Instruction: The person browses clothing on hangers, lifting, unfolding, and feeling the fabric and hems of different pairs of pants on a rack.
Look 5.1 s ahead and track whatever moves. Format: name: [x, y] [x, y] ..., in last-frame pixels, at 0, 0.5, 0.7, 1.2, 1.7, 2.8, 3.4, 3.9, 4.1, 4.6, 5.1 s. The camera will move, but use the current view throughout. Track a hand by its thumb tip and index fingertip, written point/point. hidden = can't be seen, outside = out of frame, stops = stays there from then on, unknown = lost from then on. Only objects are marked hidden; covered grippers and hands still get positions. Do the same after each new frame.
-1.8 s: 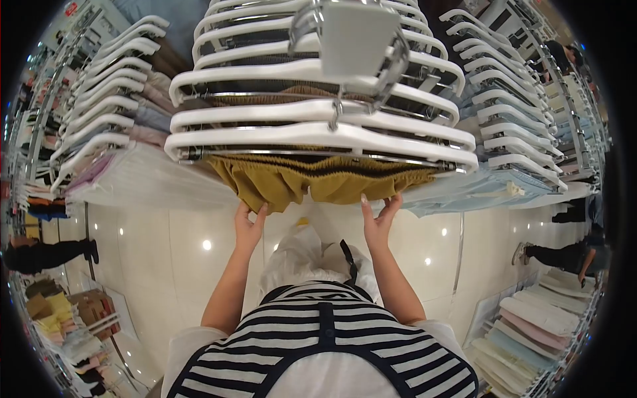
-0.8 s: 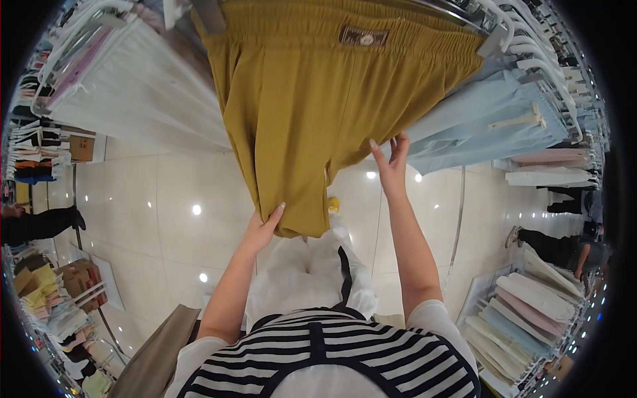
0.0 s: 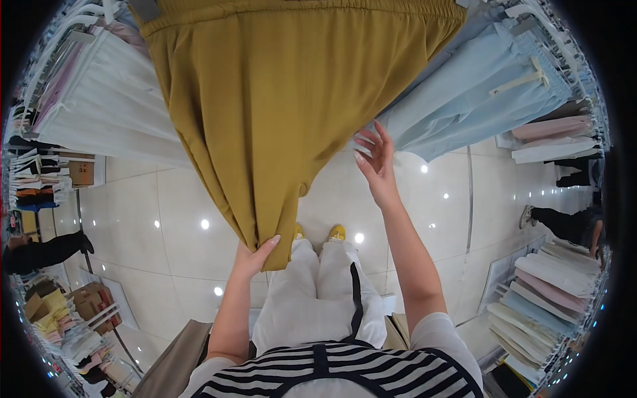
mustard yellow pants on a clip hanger: [284, 119] [293, 133] [288, 140] [286, 126] [297, 122] [319, 111] [321, 111] [318, 115] [319, 110] [310, 104] [305, 105]
left hand: [275, 239]/[268, 223] [291, 270]/[291, 253] [285, 274]/[288, 258] [271, 262]/[285, 243] [258, 206]/[246, 198] [276, 195]/[288, 181] [267, 192]/[289, 187] [310, 221]/[310, 217] [311, 222]/[312, 219] [304, 224]/[308, 222] [299, 223]/[302, 222]
right hand: [357, 159]/[379, 125] [363, 151]/[381, 120] [358, 171]/[358, 161] [371, 160]/[364, 156] [361, 194]/[353, 185] [377, 204]/[376, 188] [385, 199]/[385, 204] [416, 186]/[427, 170] [477, 139]/[481, 110] [416, 134]/[388, 129] [398, 136]/[380, 134]

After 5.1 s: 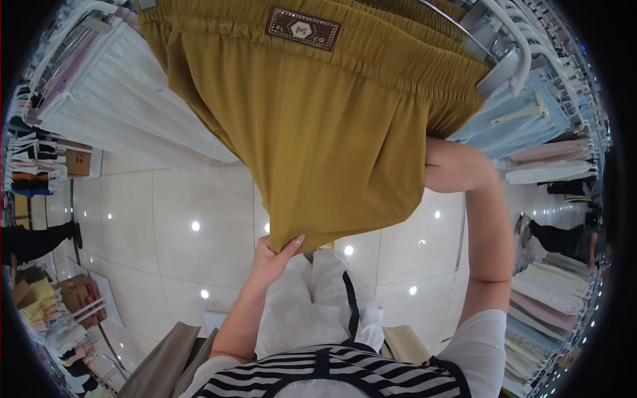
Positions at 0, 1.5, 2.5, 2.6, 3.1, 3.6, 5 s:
mustard yellow pants on a clip hanger: [314, 129] [325, 141] [348, 130] [355, 128] [371, 135] [351, 134] [348, 129]
left hand: [298, 241]/[301, 240] [262, 218]/[275, 205] [358, 247]/[350, 217] [353, 248]/[332, 211] [303, 177]/[255, 149] [320, 232]/[325, 225] [284, 228]/[295, 230]
right hand: [400, 171]/[384, 166] [405, 216]/[391, 205] [362, 234]/[361, 227] [376, 230]/[374, 221] [415, 241]/[399, 227] [363, 231]/[368, 218] [368, 205]/[368, 196]

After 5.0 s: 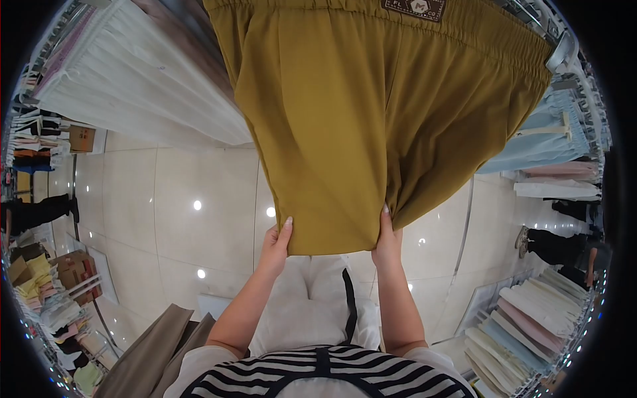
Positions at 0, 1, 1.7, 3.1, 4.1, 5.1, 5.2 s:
mustard yellow pants on a clip hanger: [368, 124] [360, 123] [357, 125] [356, 126] [349, 128] [341, 132] [341, 131]
left hand: [290, 224]/[302, 226] [266, 227]/[280, 222] [256, 230]/[264, 224] [259, 239]/[270, 239] [274, 235]/[279, 228] [286, 242]/[291, 232] [281, 240]/[288, 232]
right hand: [383, 209]/[382, 198] [377, 206]/[375, 197] [368, 210]/[377, 198] [361, 219]/[365, 207] [348, 217]/[349, 209] [345, 227]/[341, 222] [347, 228]/[343, 223]

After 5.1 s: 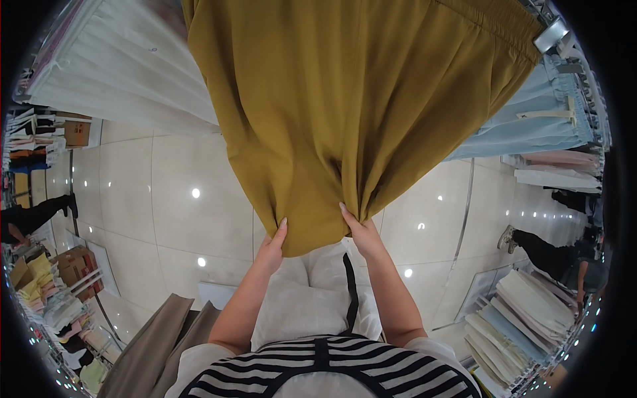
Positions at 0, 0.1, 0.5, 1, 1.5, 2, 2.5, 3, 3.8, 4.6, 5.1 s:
mustard yellow pants on a clip hanger: [338, 109] [338, 109] [336, 100] [357, 99] [383, 95] [406, 96] [403, 102] [392, 100] [361, 110] [353, 108] [346, 86]
left hand: [283, 224]/[288, 215] [278, 223]/[285, 214] [271, 218]/[277, 211] [294, 223]/[276, 194] [226, 29]/outside [266, 55]/[291, 41] [289, 107]/[313, 79] [285, 52]/[291, 32] [285, 218]/[286, 212] [286, 209]/[292, 202] [306, 211]/[305, 203]
right hand: [344, 208]/[340, 203] [345, 209]/[341, 204] [351, 206]/[348, 197] [356, 221]/[357, 208] [366, 221]/[367, 207] [364, 226]/[363, 215] [368, 223]/[367, 212] [366, 225]/[365, 213] [356, 212]/[359, 200] [359, 221]/[355, 212] [341, 227]/[338, 222]

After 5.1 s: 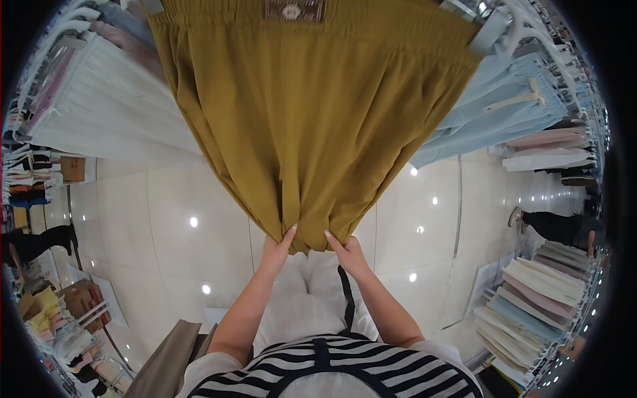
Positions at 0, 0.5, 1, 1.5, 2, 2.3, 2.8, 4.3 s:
mustard yellow pants on a clip hanger: [304, 119] [298, 120] [293, 94] [302, 73] stops
light blue drawstring pants on a clip hanger: [483, 111] [483, 111] [483, 111] [483, 111] [483, 111] [485, 114] [476, 117] [460, 135]
left hand: [293, 228]/[292, 221] [274, 244]/[269, 239] [251, 240]/[248, 240] [314, 198]/[313, 196] [435, 113]/[412, 79] [440, 116]/[427, 104] [416, 128]/[407, 111] [402, 208]/[387, 198]
right hand: [327, 239]/[325, 235] [353, 239]/[353, 235] [355, 245]/[355, 239] [419, 210]/[416, 206] [485, 168]/[488, 159] [493, 155]/[503, 145] [517, 124]/[539, 133] [481, 197]/[478, 182]

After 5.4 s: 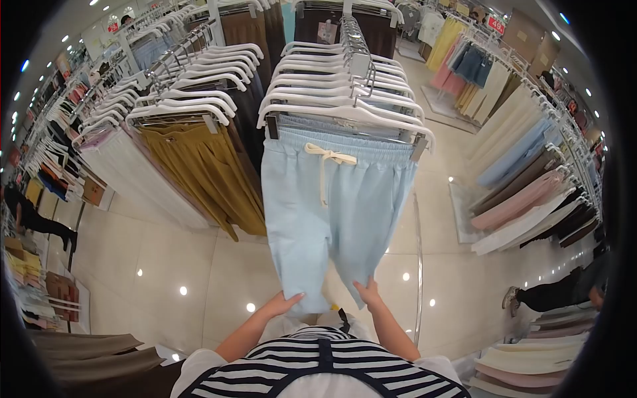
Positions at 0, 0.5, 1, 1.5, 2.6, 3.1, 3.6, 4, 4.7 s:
light blue drawstring pants on a clip hanger: [328, 214] [316, 204] [314, 205] [317, 209] [317, 209] [320, 211] stops
left hand: [302, 295]/[302, 289] [296, 282]/[300, 276] [302, 290]/[304, 277] [284, 277]/[289, 271] [281, 299]/[287, 287] [293, 313]/[297, 298] [284, 283]/[288, 277] [293, 295]/[296, 284] [284, 278]/[287, 276]
right hand: [353, 282]/[366, 276] [321, 272]/[309, 270] [318, 279]/[303, 280] [326, 294]/[308, 287] [314, 297]/[312, 283] [319, 285]/[308, 283] [315, 285]/[307, 286] [320, 278]/[312, 275] [319, 278]/[315, 270]

